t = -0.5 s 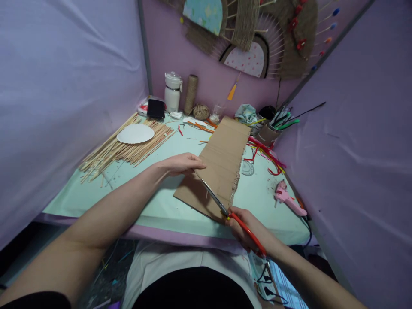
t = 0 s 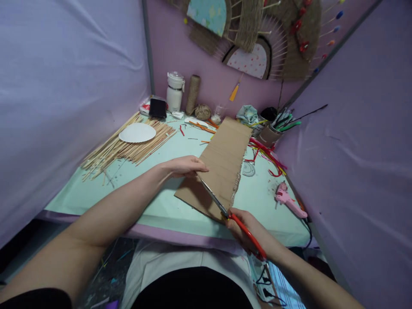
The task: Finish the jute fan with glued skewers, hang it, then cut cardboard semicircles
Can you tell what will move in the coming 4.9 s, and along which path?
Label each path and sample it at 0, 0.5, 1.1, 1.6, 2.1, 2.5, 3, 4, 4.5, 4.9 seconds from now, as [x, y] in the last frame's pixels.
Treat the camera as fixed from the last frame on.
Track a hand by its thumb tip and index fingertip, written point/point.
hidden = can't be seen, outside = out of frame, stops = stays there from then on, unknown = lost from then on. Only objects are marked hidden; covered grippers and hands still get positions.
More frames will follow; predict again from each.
red-handled scissors: [230, 215] [230, 216] [229, 215] [229, 214] [229, 214] [227, 213] [231, 214] [230, 156] [233, 159] [229, 159]
small cardboard semicircle: [210, 183] [212, 184] [211, 184] [212, 183] [213, 183] [212, 182] [214, 159] [217, 152] [214, 148] [204, 140]
left hand: [212, 171]/[195, 168] [214, 172]/[196, 168] [215, 172]/[196, 169] [215, 171]/[198, 168] [217, 172]/[200, 170] [218, 173]/[200, 171] [211, 152]/[202, 157] [214, 157]/[209, 161] [211, 155]/[207, 157] [209, 154]/[206, 149]
right hand: [220, 220]/[233, 227] [221, 219]/[229, 225] [219, 219]/[229, 225] [225, 216]/[226, 224] [227, 213]/[228, 223] [222, 213]/[228, 225] [222, 221]/[230, 222] [216, 157]/[222, 159] [220, 158]/[227, 160] [221, 157]/[222, 161]

